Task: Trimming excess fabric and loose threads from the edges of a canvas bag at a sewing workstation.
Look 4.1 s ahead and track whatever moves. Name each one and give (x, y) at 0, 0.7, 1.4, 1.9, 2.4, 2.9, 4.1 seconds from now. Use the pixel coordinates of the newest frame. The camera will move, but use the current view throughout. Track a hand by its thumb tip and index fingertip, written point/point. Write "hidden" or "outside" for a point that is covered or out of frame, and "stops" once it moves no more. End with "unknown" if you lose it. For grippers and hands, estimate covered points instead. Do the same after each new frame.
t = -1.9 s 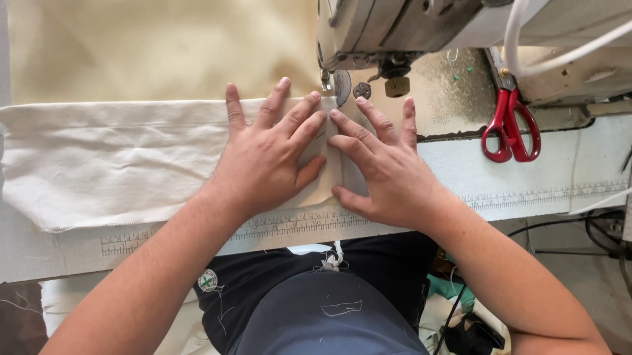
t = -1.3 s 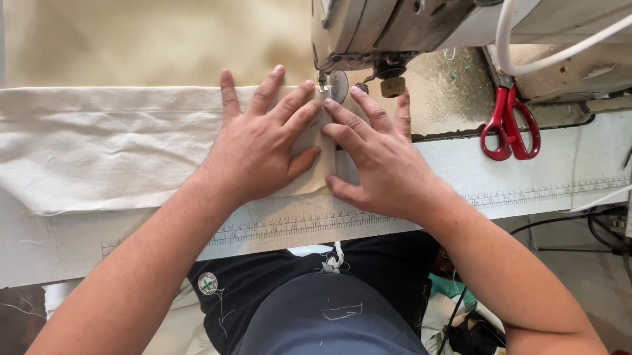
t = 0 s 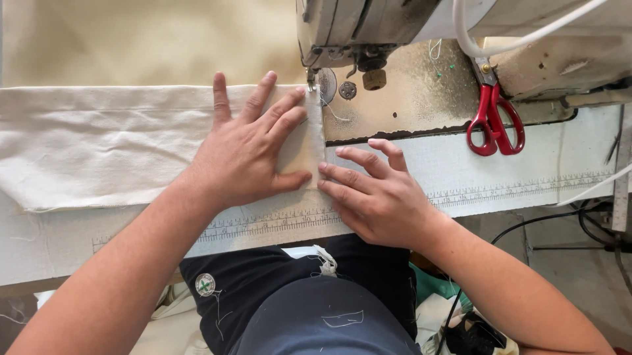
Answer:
cream and white canvas bag with green handles: (158, 75) (162, 36) outside outside outside (27, 192) (31, 202)
red-handled scissors: (490, 94) (490, 94) (490, 94) (490, 94) (490, 94) (478, 114) (378, 177)
left hand: (310, 176)/(303, 108) (312, 139)/(301, 65) (303, 65)/outside (300, 47)/outside (190, 11)/outside (213, 160)/(153, 107) (194, 252)/(209, 209)
right hand: (332, 199)/(320, 185) (329, 165)/(315, 139) (459, 135)/(442, 91) unknown

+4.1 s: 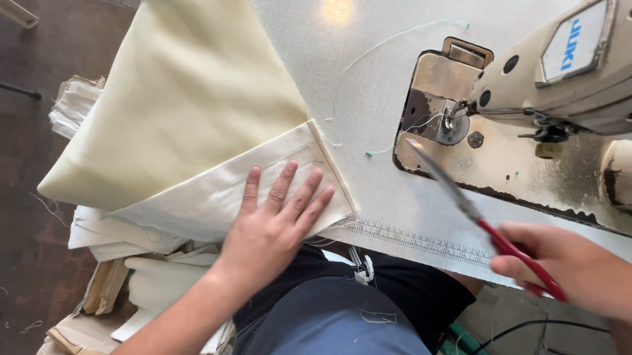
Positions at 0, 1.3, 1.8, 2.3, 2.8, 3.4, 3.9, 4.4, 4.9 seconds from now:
cream and white canvas bag with green handles: (202, 128) (198, 201) (185, 274) outside (316, 241) (304, 239) (295, 238) (320, 238) (315, 237)
red-handled scissors: (484, 225) (563, 172) stops
left hand: (295, 223)/(332, 192) (321, 159)/(317, 76) unknown
right hand: (482, 260)/(506, 268) (284, 201)/(270, 188) (397, 284)/(402, 284) outside (342, 69)/(356, 28) (480, 115)/(481, 112) (442, 215)/(461, 195) (461, 219)/(478, 217) (452, 193)/(468, 169)

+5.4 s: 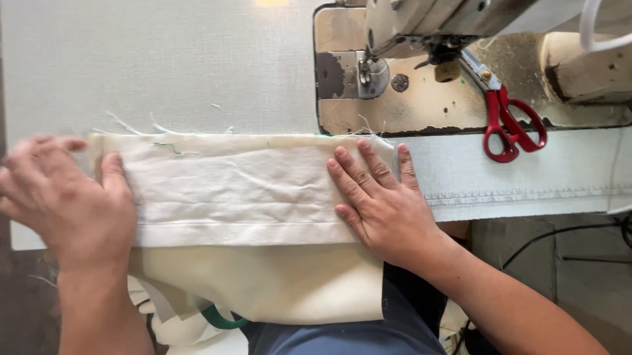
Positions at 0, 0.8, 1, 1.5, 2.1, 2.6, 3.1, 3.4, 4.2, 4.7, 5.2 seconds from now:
cream and white canvas bag with green handles: (252, 248) (244, 234) (243, 234) (242, 236) (240, 236) (239, 243) (245, 242) (248, 238) (239, 242) (241, 244) (244, 239)
left hand: (112, 156)/(76, 148) (348, 198)/(337, 158) (346, 199)/(344, 149) (348, 199)/(351, 152) (350, 202)/(351, 152) (351, 204)/(350, 154) (348, 221)/(339, 216) (335, 248)/(327, 229) (352, 206)/(361, 179) (353, 148)/(342, 150) (356, 140)/(345, 142)
right hand: (336, 209)/(329, 161) (364, 184)/(368, 195) (375, 177)/(385, 173) (380, 177)/(381, 188) (388, 157)/(395, 153) (364, 200)/(367, 158) (433, 178)/(424, 169) (392, 206)/(385, 188) (392, 207)/(378, 173) (396, 208)/(385, 186) (394, 189)/(379, 163)

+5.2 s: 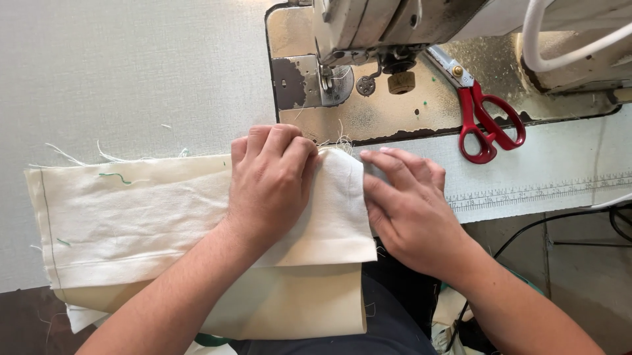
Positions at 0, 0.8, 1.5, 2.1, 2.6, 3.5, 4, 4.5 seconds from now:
cream and white canvas bag with green handles: (205, 271) (206, 269) (195, 263) (186, 212) stops
left hand: (321, 153)/(310, 156) (207, 184)/(197, 165) (329, 203)/(325, 155) (320, 160)/(313, 108) (324, 166)/(313, 106) (320, 157)/(314, 122) (320, 157)/(315, 119) (322, 158)/(320, 121)
right hand: (366, 202)/(350, 174) (331, 212)/(335, 167) (325, 202)/(328, 151) (328, 162)/(327, 109) (328, 159)/(327, 105) (345, 88)/(358, 63) (331, 102)/(331, 104) (360, 103)/(346, 96)

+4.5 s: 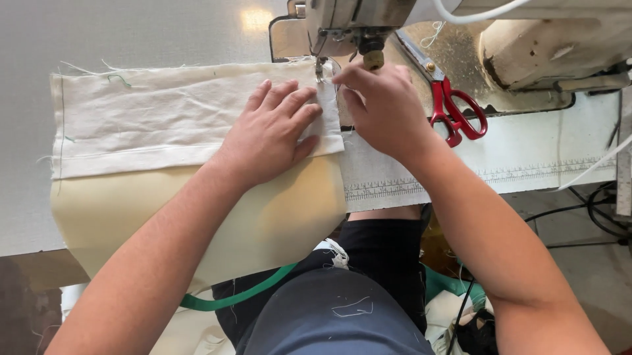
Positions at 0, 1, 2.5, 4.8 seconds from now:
cream and white canvas bag with green handles: (197, 179) (201, 182) (211, 185) (190, 101)
left hand: (318, 138)/(317, 108) (281, 91)/(285, 94) (328, 146)/(316, 93) (327, 91)/(313, 40)
right hand: (350, 91)/(337, 85) (328, 244)/(322, 236) (341, 204)/(335, 173) unknown

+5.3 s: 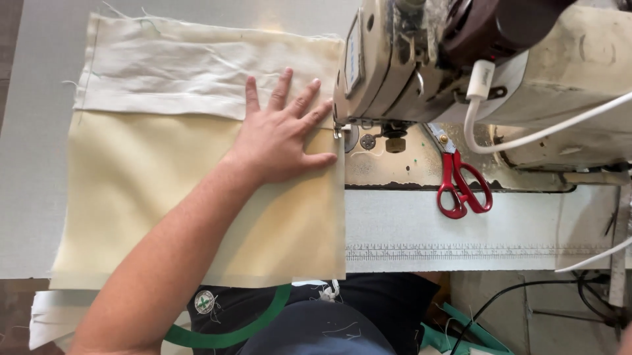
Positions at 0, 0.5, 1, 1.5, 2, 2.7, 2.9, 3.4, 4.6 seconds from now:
cream and white canvas bag with green handles: (207, 153) (137, 196) (122, 193) (133, 191) (145, 203) (142, 197) stops
red-handled scissors: (451, 158) (451, 158) (450, 157) (397, 351) (353, 324) (336, 300) (322, 290) (313, 276) (301, 223)
left hand: (337, 155)/(332, 94) (264, 152)/(237, 91) (290, 228)/(256, 162) (282, 234)/(247, 166) (280, 243)/(245, 169) (276, 248)/(245, 169) (277, 248)/(244, 168) (283, 267)/(253, 196) (287, 266)/(298, 237)

